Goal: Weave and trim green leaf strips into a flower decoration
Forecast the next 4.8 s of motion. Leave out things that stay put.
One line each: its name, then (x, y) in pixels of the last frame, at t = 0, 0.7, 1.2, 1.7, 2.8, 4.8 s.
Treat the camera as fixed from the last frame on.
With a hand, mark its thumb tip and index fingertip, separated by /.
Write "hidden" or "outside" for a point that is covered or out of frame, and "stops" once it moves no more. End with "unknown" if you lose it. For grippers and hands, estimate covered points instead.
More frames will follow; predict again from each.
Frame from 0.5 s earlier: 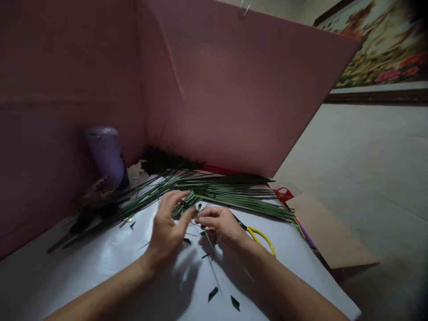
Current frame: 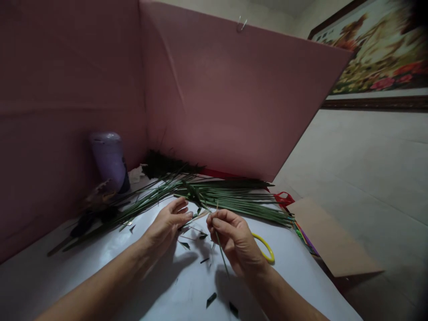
woven green leaf flower: (190, 194) (192, 198) (195, 204) (193, 211) (205, 220) (217, 237)
thin green leaf strip: (219, 243) (209, 238) (202, 256) (204, 266) (203, 274) hidden
left hand: (194, 212)/(190, 199) (191, 207)/(189, 203) (196, 212)/(194, 205) (196, 213)/(190, 202) (206, 227)/(205, 218) (200, 253)/(209, 249)
right hand: (213, 220)/(211, 220) (205, 233)/(206, 233) (198, 245)/(198, 245) (199, 244)/(200, 245) (212, 233)/(209, 239) (217, 244)/(211, 264)

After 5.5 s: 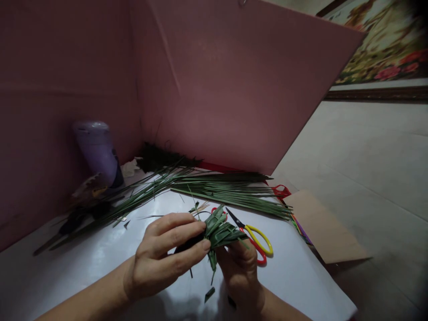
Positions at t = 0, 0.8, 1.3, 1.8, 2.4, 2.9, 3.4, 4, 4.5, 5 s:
woven green leaf flower: (214, 235) (213, 233) (213, 232) (212, 232) (212, 231) (204, 218) (201, 217) stops
thin green leaf strip: hidden hidden hidden hidden hidden (200, 265) (207, 264) stops
left hand: (196, 248)/(208, 247) (195, 246)/(209, 244) (196, 249)/(208, 245) (195, 245)/(208, 244) (194, 241)/(211, 241) (204, 227)/(202, 216) (203, 224)/(203, 222) stops
right hand: (215, 242)/(208, 261) (209, 251)/(204, 252) (209, 247)/(204, 256) (211, 245)/(207, 257) (210, 240)/(209, 252) (214, 238)/(210, 233) (215, 224)/(207, 223) (212, 225)/(202, 229) (209, 227)/(202, 232) (211, 221)/(207, 226)

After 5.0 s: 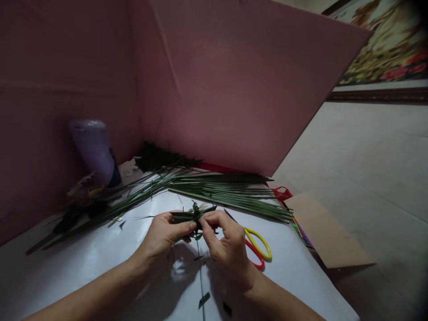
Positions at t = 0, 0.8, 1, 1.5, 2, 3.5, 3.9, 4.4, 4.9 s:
woven green leaf flower: (196, 217) (195, 215) (193, 213) (193, 213) (188, 208) (193, 212) stops
thin green leaf strip: (200, 266) (198, 267) (197, 267) (198, 267) (196, 265) (199, 243) stops
left hand: (198, 224)/(197, 223) (196, 221)/(193, 219) (195, 220)/(193, 218) (195, 219)/(193, 216) (189, 212)/(186, 209) (195, 219)/(192, 216) stops
right hand: (206, 224)/(202, 229) (205, 228)/(201, 232) (205, 228)/(203, 233) (207, 232)/(204, 234) (225, 212)/(223, 214) (196, 229)/(197, 244) (197, 226)/(197, 240) (198, 228)/(197, 243) (197, 228)/(196, 243)

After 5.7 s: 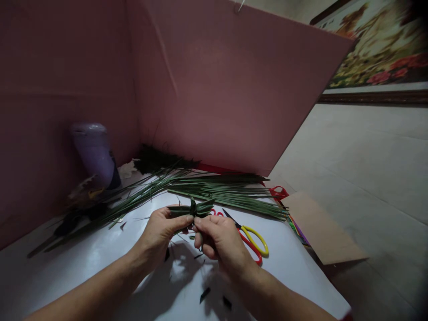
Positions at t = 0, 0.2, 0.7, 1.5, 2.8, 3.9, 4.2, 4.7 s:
thin green leaf strip: (200, 241) (200, 239) (203, 232) (205, 251) (203, 253) (202, 252) stops
right hand: (195, 218)/(197, 232) (195, 222)/(200, 227) (210, 231)/(198, 224) (214, 235)/(202, 230) (209, 237)/(199, 235) (208, 235)/(199, 231) stops

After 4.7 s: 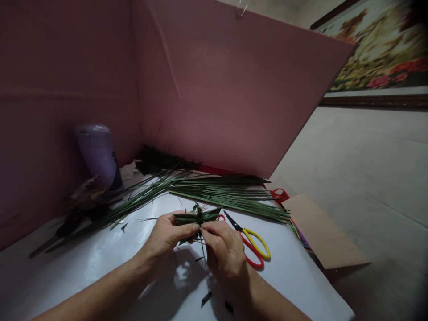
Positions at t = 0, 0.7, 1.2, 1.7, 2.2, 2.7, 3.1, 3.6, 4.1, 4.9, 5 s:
woven green leaf flower: (199, 218) (199, 217) (201, 218) (200, 218) (200, 221) (205, 231) stops
left hand: (201, 227)/(198, 223) (201, 225)/(198, 221) (202, 227)/(200, 226) (202, 226)/(202, 224) (199, 227)/(201, 218) (204, 234)/(207, 233) (201, 234)/(205, 230) (204, 231)/(208, 227) (205, 236)/(212, 232) (204, 227)/(204, 214) (205, 230)/(202, 213)
right hand: (209, 237)/(200, 233) (211, 233)/(202, 228) (209, 237)/(201, 231) (210, 239)/(201, 232) (230, 212)/(227, 205) (212, 234)/(211, 234) (220, 225)/(217, 226) (211, 235)/(207, 233) (209, 230)/(211, 234) (211, 233)/(207, 232) (211, 234)/(207, 234)

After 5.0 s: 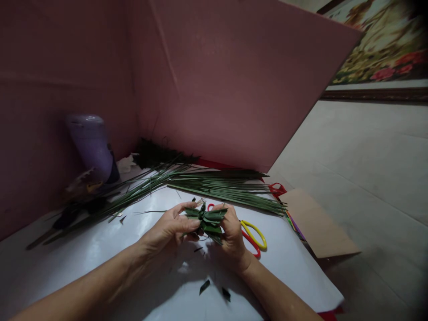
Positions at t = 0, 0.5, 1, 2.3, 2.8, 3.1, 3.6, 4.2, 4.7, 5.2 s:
woven green leaf flower: (203, 220) (202, 222) (207, 208) (197, 214) stops
left hand: (203, 222)/(200, 206) (204, 229)/(201, 210) (194, 210)/(190, 195) (198, 218)/(194, 224) (198, 217)/(193, 226) (200, 219)/(196, 225) (199, 217)/(194, 226) (201, 220)/(199, 222) (199, 217)/(196, 222) (199, 219)/(196, 226)
right hand: (209, 226)/(205, 227) (205, 226)/(207, 229) (214, 216)/(211, 220) (196, 227)/(191, 235) (197, 226)/(190, 237) (197, 228)/(192, 245) (196, 227)/(192, 249) (198, 228)/(194, 242) stops

